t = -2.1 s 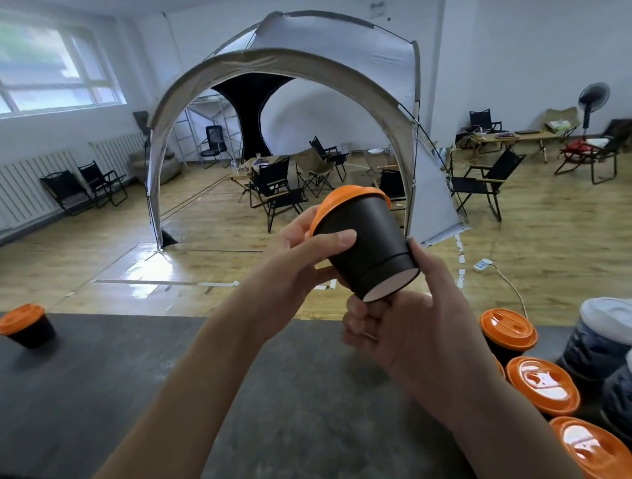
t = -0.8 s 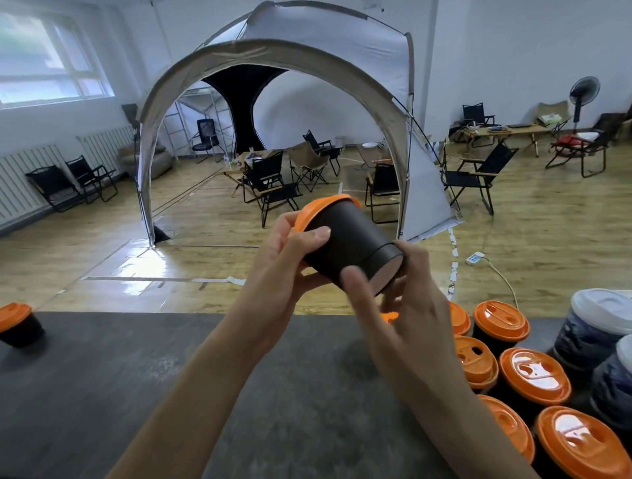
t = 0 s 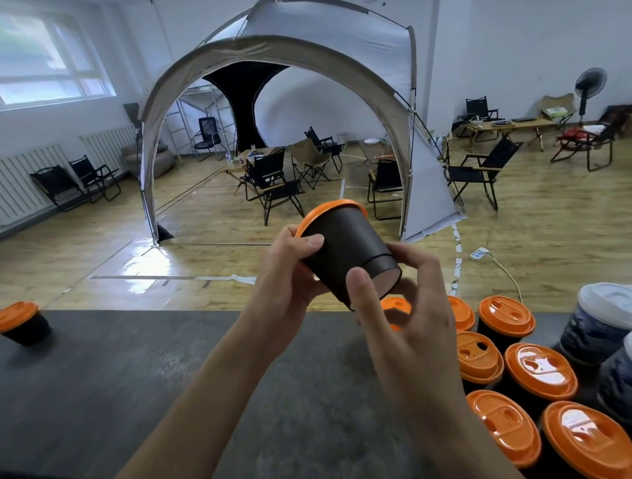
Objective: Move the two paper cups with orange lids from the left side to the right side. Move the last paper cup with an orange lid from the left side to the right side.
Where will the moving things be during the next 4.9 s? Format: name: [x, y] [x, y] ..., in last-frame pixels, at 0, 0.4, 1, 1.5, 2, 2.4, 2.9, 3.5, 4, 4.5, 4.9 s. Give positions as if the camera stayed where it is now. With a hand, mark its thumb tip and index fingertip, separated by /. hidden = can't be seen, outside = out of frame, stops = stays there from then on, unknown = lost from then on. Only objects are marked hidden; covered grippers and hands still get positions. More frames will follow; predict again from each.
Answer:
black paper cup with orange lid: [349, 252] [348, 258] [347, 273] [348, 274] [351, 281] [359, 300] [313, 367] [398, 368] [409, 371] stops
left hand: [320, 235]/[329, 231] [322, 246]/[335, 239] [324, 260]/[355, 263] [325, 258]/[334, 248] [328, 266]/[331, 256] [320, 283]/[359, 291] [299, 343]/[343, 341] [418, 394]/[398, 338] [417, 403]/[384, 333] [262, 408]/[251, 380] [32, 408]/[18, 396]
right hand: [350, 279]/[383, 244] [355, 283]/[379, 252] [319, 310]/[386, 249] [324, 315]/[383, 265] [331, 319]/[387, 274] [327, 322]/[385, 276] [302, 399]/[329, 332] [398, 443]/[414, 399] [411, 447]/[421, 413] [302, 400]/[308, 373] [91, 375]/[92, 355]

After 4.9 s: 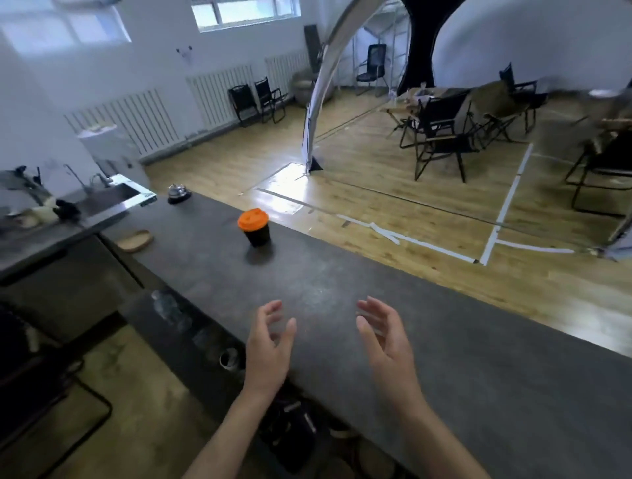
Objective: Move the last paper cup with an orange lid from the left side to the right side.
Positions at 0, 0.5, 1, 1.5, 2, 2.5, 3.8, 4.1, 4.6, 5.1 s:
black paper cup with orange lid: [255, 227] [255, 227] [529, 448] [585, 469] [571, 473] [562, 463] [558, 463] [560, 465] [566, 465] [565, 468]
left hand: [294, 321]/[283, 305] [271, 227]/[253, 201] outside/[566, 404] outside/[621, 469] [611, 453]/outside [597, 444]/[627, 477] [598, 447]/outside [602, 448]/outside [598, 450]/outside [627, 449]/outside
right hand: [358, 322]/[362, 303] [356, 312]/[362, 293] [503, 474]/[552, 419] outside outside outside outside outside outside outside

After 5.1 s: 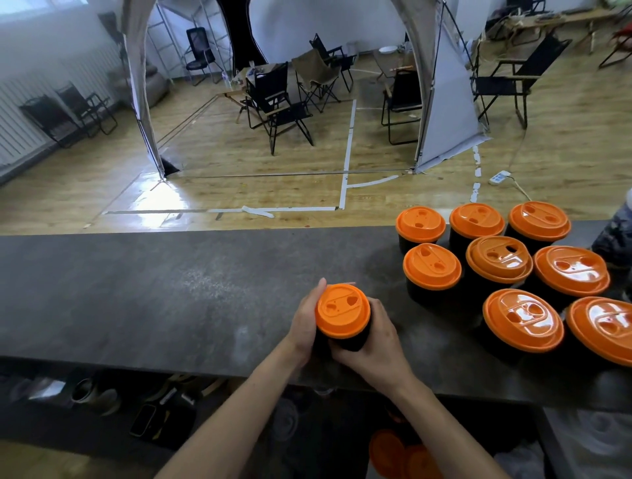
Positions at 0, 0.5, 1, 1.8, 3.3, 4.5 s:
black paper cup with orange lid: [344, 316] [343, 314] [342, 315] [342, 315] [352, 279] [378, 207]
left hand: [322, 278]/[349, 289] [314, 286]/[344, 293] [319, 278]/[346, 288] [319, 280]/[344, 296] [333, 254]/[348, 242] [354, 164]/[389, 166]
right hand: [327, 344]/[348, 297] [320, 343]/[349, 298] [329, 346]/[348, 303] [326, 345]/[348, 300] [343, 295]/[343, 281] [420, 168]/[332, 264]

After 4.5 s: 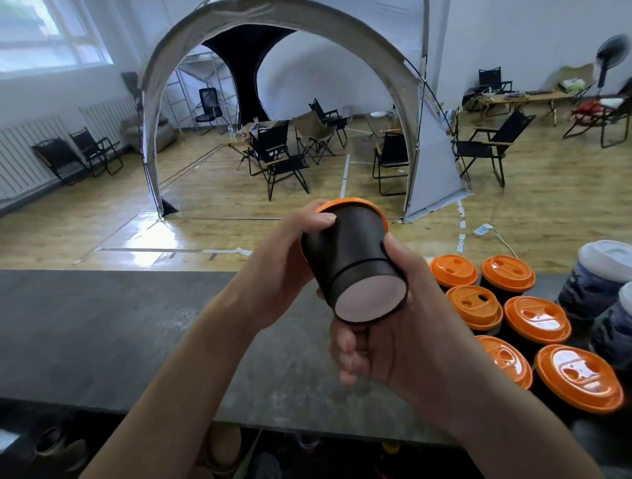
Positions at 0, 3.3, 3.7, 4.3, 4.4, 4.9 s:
black paper cup with orange lid: [354, 261] hidden [352, 228] [338, 239] [346, 233] [350, 231]

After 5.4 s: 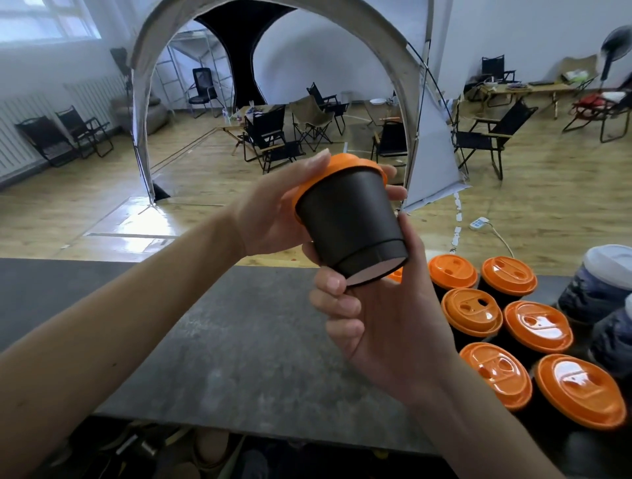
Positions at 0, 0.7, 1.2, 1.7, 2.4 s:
black paper cup with orange lid: [351, 220] [346, 218] [346, 227] [351, 272] [366, 359]
left hand: [357, 155]/[392, 188] [351, 168]/[365, 208] [342, 142]/[376, 185] [313, 240]/[354, 242] [339, 338]/[351, 321]
right hand: [388, 212]/[294, 246] [386, 210]/[298, 243] [379, 225]/[308, 251] [333, 263]/[376, 240] [346, 400]/[383, 343]

